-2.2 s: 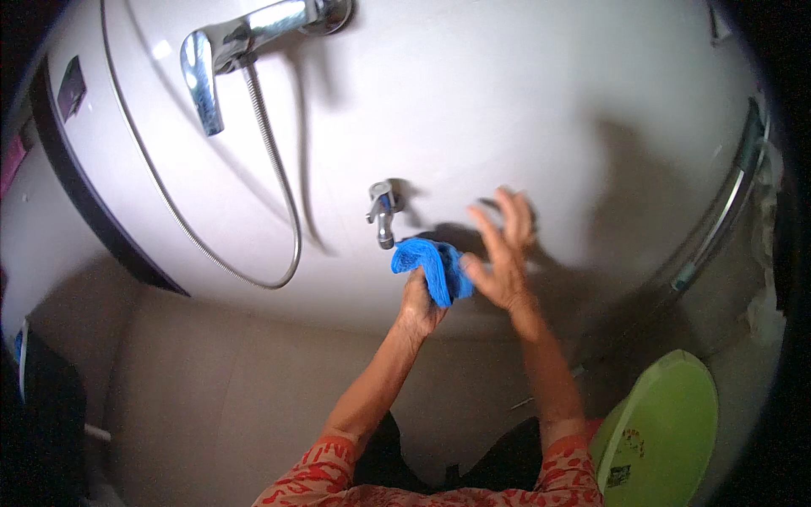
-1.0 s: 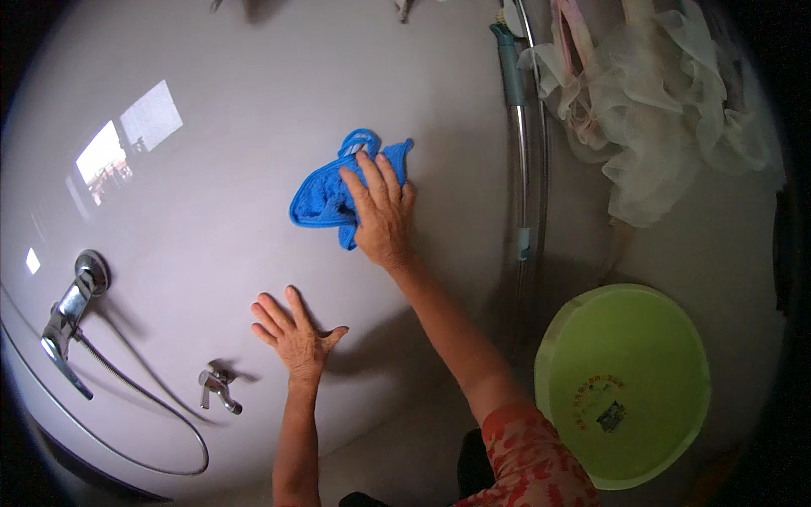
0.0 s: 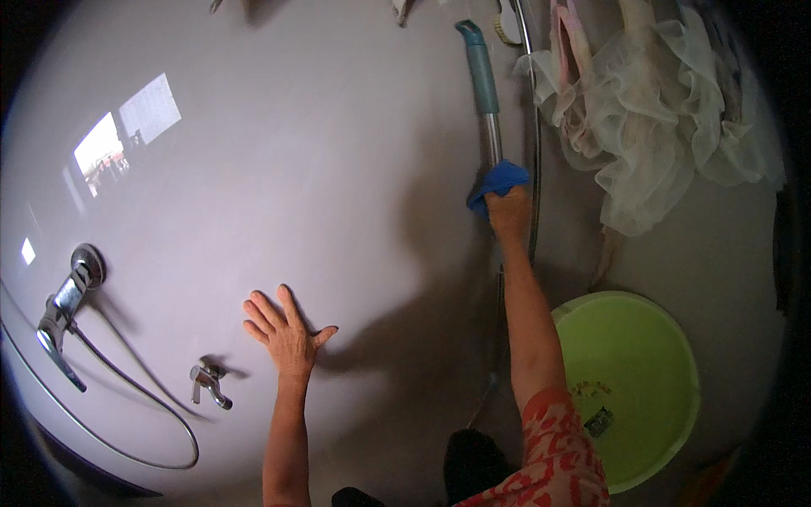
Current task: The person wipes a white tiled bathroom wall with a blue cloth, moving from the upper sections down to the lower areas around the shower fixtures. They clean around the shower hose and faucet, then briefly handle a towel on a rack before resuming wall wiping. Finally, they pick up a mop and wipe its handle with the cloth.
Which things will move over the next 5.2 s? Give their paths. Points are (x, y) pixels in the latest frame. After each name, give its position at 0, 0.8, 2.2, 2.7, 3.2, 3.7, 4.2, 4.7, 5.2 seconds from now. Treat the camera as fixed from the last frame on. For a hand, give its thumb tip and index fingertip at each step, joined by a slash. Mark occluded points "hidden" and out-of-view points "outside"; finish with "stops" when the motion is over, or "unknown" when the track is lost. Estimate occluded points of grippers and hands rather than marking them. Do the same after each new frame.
blue cloth: (498, 185) (427, 264) (669, 453) outside hidden hidden (626, 504) (558, 447) outside
metal mop with teal grip: (502, 243) (441, 320) (392, 343) (387, 338) (388, 329) (371, 329) (395, 338) stops
green plastic basin: (617, 388) (617, 388) (604, 380) (631, 444) outside hidden hidden hidden hidden
pink plastic stool: hidden hidden (583, 436) (583, 436) (583, 436) (583, 436) (583, 436) (583, 427) (571, 479)
left hand: (335, 332)/(276, 290) (323, 312)/(280, 283) (315, 272)/(309, 265) (308, 267)/(306, 262) (309, 255)/(303, 255) (300, 251)/(295, 256) (313, 262)/(309, 263) (303, 268)/(300, 263) (315, 267)/(313, 266)
right hand: (487, 196)/(499, 195) (404, 289)/(421, 278) (663, 439)/(669, 441) outside unknown

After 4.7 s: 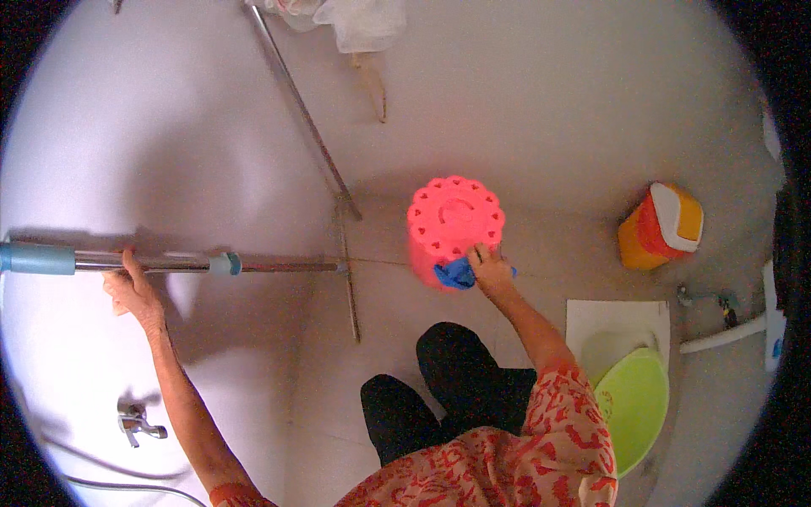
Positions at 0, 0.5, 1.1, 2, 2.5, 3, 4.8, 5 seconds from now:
blue cloth: (461, 273) (494, 333) (530, 309) (466, 248) (422, 211) hidden (256, 308) (280, 334)
metal mop with teal grip: (224, 264) (226, 259) (220, 268) (210, 256) (227, 272) (235, 270) (218, 327) (237, 335)
pink plastic stool: (455, 231) (482, 282) (498, 328) hidden hidden hidden hidden hidden
left hand: (126, 251)/(125, 251) (131, 241)/(133, 245) (114, 267)/(119, 262) (150, 260)/(143, 258) (117, 265)/(109, 267) (76, 351)/(79, 321) (100, 462)/(136, 479) (143, 497)/outside
right hand: (479, 269)/(470, 249) (517, 328)/(506, 314) (533, 324)/(531, 306) (477, 296)/(475, 285) (411, 204)/(410, 193) (56, 378)/(29, 319) (265, 319)/(261, 312) (299, 344)/(279, 338)

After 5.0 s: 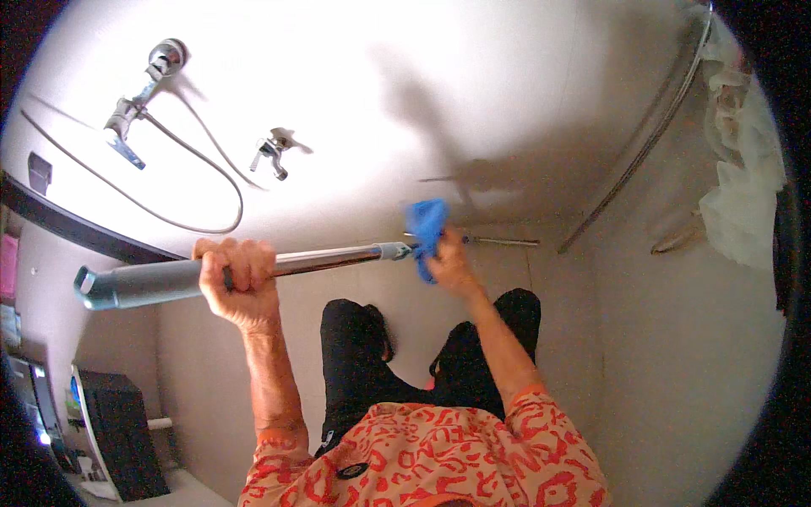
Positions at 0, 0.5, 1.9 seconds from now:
blue cloth: (426, 232) (422, 246) (350, 291)
metal mop with teal grip: (394, 251) (377, 262) (262, 335)
left hand: (207, 251)/(221, 274) (233, 264)/(248, 278) (148, 356)/(184, 359)
right hand: (424, 252)/(422, 233) (425, 264)/(430, 242) (368, 305)/(355, 286)

